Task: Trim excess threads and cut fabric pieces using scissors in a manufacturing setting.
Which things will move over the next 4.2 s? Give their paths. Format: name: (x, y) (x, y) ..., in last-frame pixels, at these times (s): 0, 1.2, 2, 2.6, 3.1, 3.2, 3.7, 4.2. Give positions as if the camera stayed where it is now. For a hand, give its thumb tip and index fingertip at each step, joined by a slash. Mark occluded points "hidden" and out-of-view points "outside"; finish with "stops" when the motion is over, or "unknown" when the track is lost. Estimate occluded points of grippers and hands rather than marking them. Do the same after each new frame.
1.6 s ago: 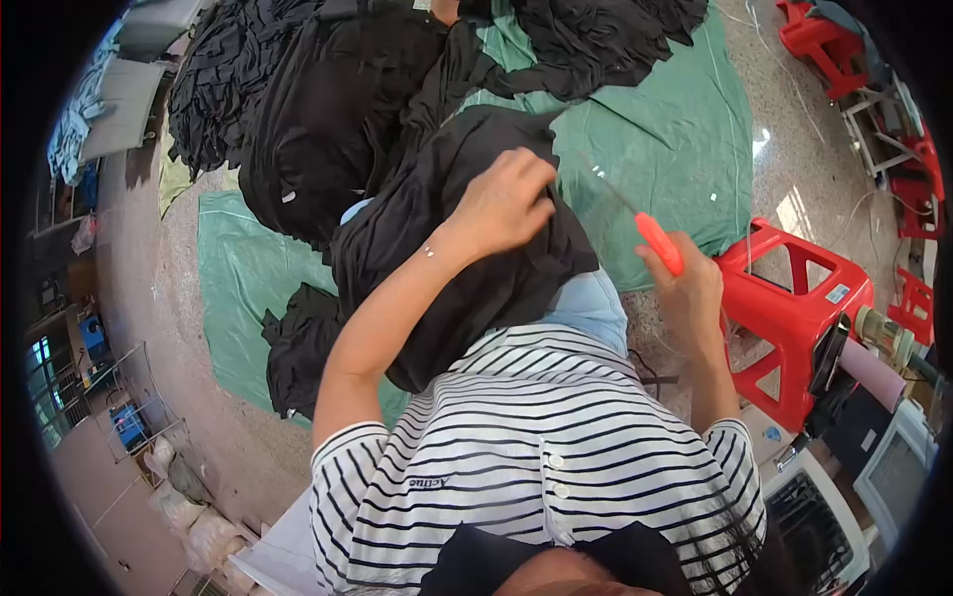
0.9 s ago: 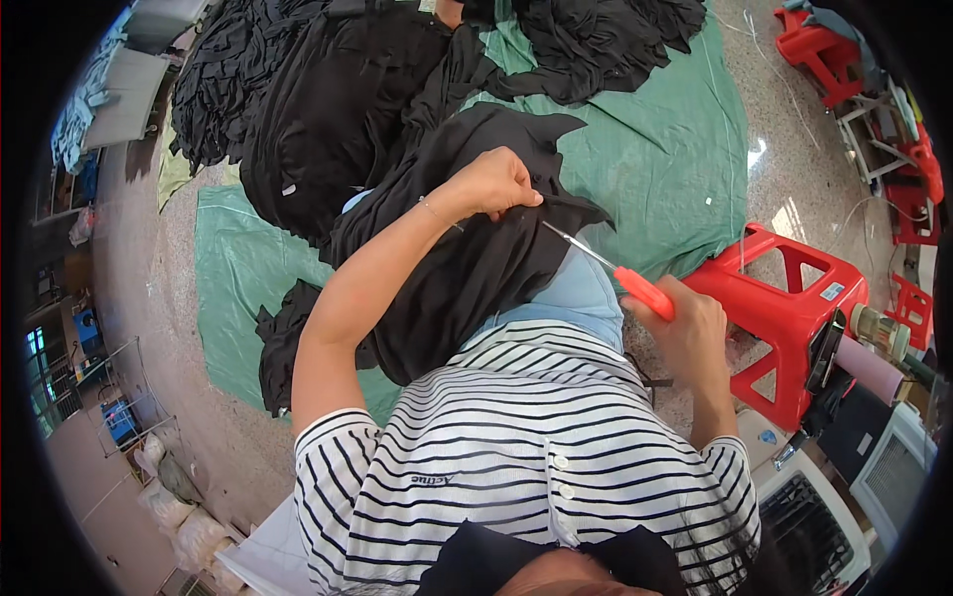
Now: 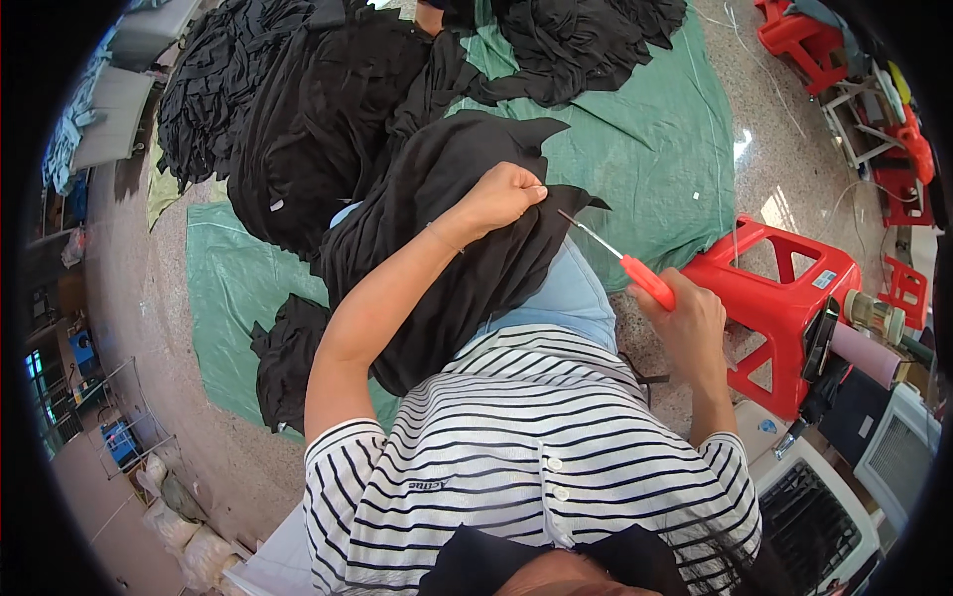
red-handled scissors: (627, 264) (655, 195) (628, 158) (578, 139) (576, 111) (691, 99) (771, 98) (589, 144)
black garment: (447, 238) (252, 314) (253, 412) (269, 369) stops
black garment: hidden (489, 221) (489, 221) (489, 221) (459, 253) (487, 235) (451, 361) (443, 231)
left hand: (543, 193)/(537, 207) (220, 355)/(212, 317) (227, 398)/(233, 410) (449, 240)/(414, 192) (397, 330)/(348, 287) (383, 329)/(353, 307) (244, 397)/(247, 383) (440, 247)/(436, 241)
right hand: (635, 290)/(665, 297) (649, 219)/(661, 215) (618, 179)/(637, 169) (569, 168)/(588, 137) (584, 144)/(578, 118) (660, 120)/(666, 95) (733, 122)/(737, 96) (588, 175)/(598, 145)

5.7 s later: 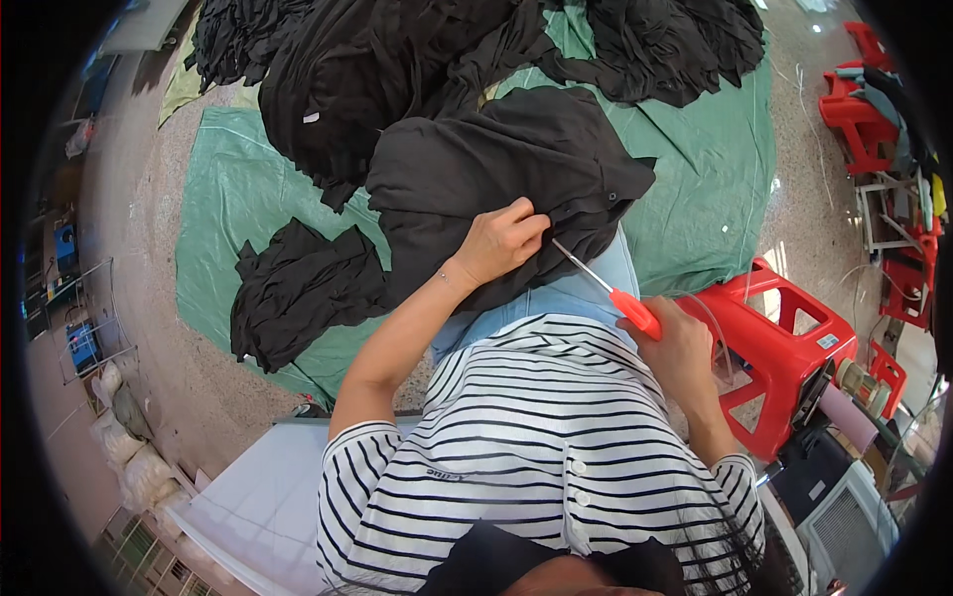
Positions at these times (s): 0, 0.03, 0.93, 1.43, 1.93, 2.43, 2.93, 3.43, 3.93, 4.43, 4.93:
red-handled scissors: (616, 297) (617, 298) (614, 284) (613, 279) (605, 277) (647, 258) (636, 264) (629, 263) (623, 262) (622, 260) (632, 249)
left hand: (535, 235)/(544, 225) (534, 235)/(545, 225) (527, 212)/(532, 193) (519, 200)/(517, 201) (514, 198)/(505, 199) (543, 210)/(539, 213) (545, 189)/(553, 177) (542, 183)/(532, 171) (533, 182)/(530, 181) (532, 177)/(528, 178) (541, 177)/(542, 177)
right hand: (623, 324)/(642, 311) (623, 325)/(642, 311) (614, 312)/(637, 303) (611, 307)/(633, 292) (607, 308)/(635, 304) (640, 290)/(662, 285) (635, 294)/(656, 287) (627, 295)/(648, 288) (624, 293)/(647, 288) (620, 294)/(651, 297) (628, 281)/(654, 278)

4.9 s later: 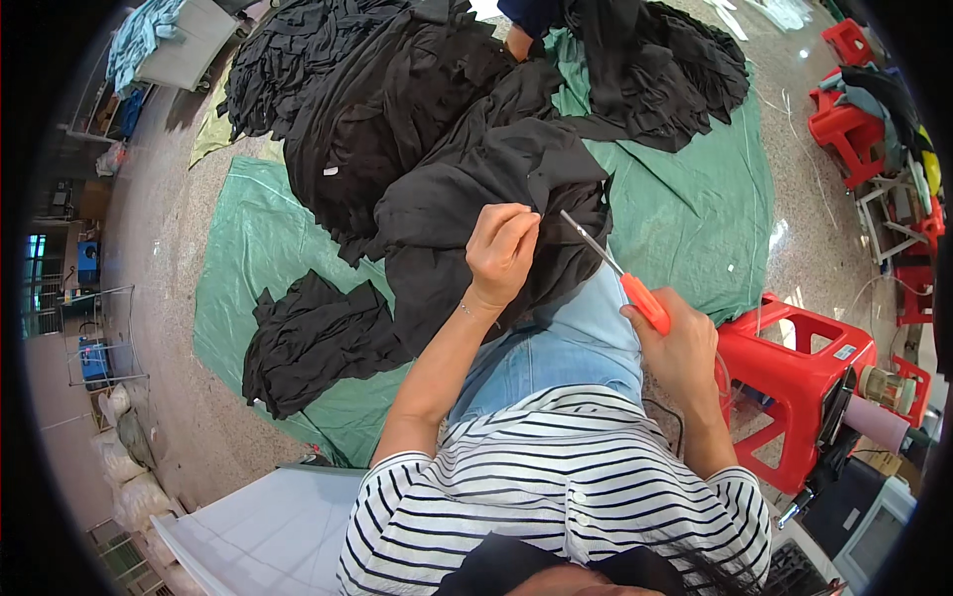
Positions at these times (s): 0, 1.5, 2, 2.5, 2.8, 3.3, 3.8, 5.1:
red-handled scissors: (625, 279) (638, 291) (598, 322) (607, 310) (621, 304) (629, 306) (606, 283) (689, 277)
left hand: (533, 218)/(532, 215) (511, 231)/(523, 216) (504, 227)/(515, 238) (511, 232)/(518, 239) (542, 243)/(534, 248) (552, 221)/(554, 224) (491, 170)/(466, 143) (582, 188)/(579, 177)
right hand: (624, 310)/(650, 307) (634, 320)/(656, 312) (602, 353)/(628, 343) (608, 338)/(633, 332) (622, 335)/(645, 329) (631, 335)/(655, 337) (615, 315)/(636, 313) (681, 301)/(692, 301)

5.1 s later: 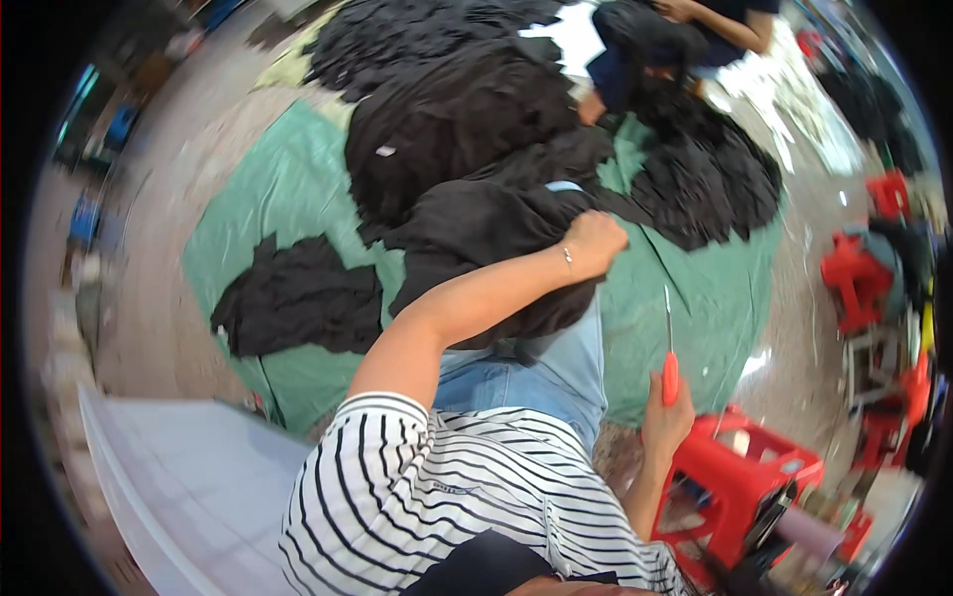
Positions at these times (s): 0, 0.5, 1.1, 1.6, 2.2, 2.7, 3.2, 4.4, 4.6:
red-handled scissors: (670, 356) (673, 314) (648, 300) (641, 358) (622, 465) (594, 320) (652, 325) (634, 286) (632, 276)
black garment: (496, 253) (334, 215) (161, 263) hidden hidden hidden hidden hidden hidden
black garment: hidden hidden (522, 193) (522, 193) (545, 195) (424, 123) (451, 164) (509, 295) (504, 301)
left hand: (604, 251)/(604, 240) (171, 182)/(182, 169) (136, 221)/(132, 219) (516, 175)/(506, 132) (547, 191)/(539, 184) (344, 104)/(356, 90) (407, 250)/(429, 173) (481, 333)/(480, 310) (561, 295)/(567, 280)
right hand: (657, 375)/(666, 378) (661, 333)/(674, 330) (639, 319)/(652, 302) (624, 346)/(657, 341) (618, 446)/(633, 435) (589, 331)/(616, 306) (633, 329)/(660, 312) (629, 321)/(639, 292) (637, 304)/(647, 275)

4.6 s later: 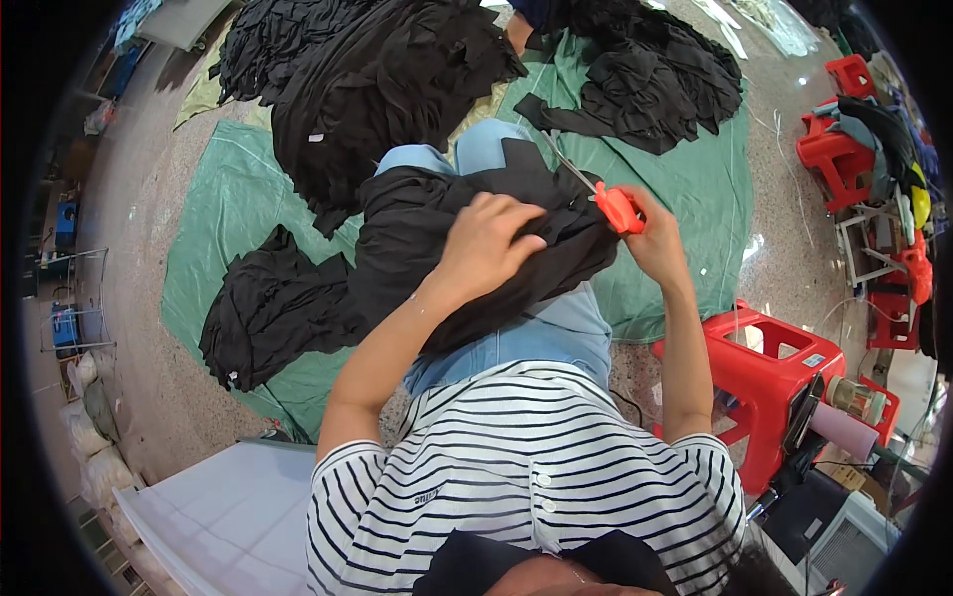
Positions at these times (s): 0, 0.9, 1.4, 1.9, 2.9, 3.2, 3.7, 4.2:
red-handled scissors: (602, 195) (605, 313) (634, 296) (614, 292) (629, 321) (635, 317) (661, 297) (664, 269)
black garment: (476, 253) (468, 252) (472, 249) (468, 249) (466, 244) (463, 246) (476, 240) (308, 264)
left hand: (529, 236)/(531, 219) (540, 260)/(536, 248) (558, 237)/(564, 235) (547, 225)/(548, 223) (563, 254)/(550, 245) (573, 247)/(561, 240) (574, 231)/(571, 224) (220, 239)/(233, 188)
right hand: (614, 223)/(618, 190) (608, 344)/(631, 345) (635, 323)/(653, 319) (618, 322)/(639, 328) (629, 349)/(648, 351) (636, 343)/(656, 350) (649, 322)/(662, 325) (656, 292)/(668, 294)

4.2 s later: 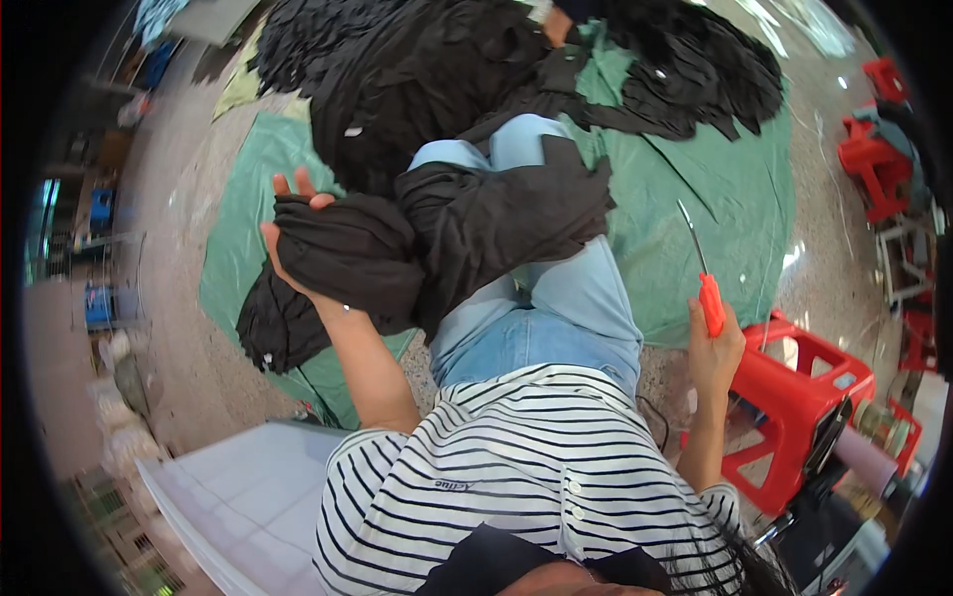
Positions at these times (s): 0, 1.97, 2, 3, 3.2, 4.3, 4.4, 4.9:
red-handled scissors: (706, 280) (612, 145) (606, 148) (611, 161) (677, 54) (602, 238) (613, 235) (637, 216)
black garment: (350, 253) (322, 265) stops
black garment: (509, 212) (517, 217) (514, 218) (519, 246) (531, 217) (512, 233) stops
left hand: (262, 227)/(276, 178) (479, 260)/(465, 217) (464, 267)/(451, 230) (492, 249)/(490, 238) (510, 237)/(511, 224) (540, 190)/(541, 181) (541, 184)/(541, 178) (563, 153)/(561, 149)
right hand: (696, 303)/(708, 306) (605, 182)/(612, 150) (603, 184)/(606, 155) (608, 208)/(620, 175) (658, 105)/(675, 70) (614, 272)/(639, 271) (620, 272)/(646, 269) (642, 250)/(664, 253)

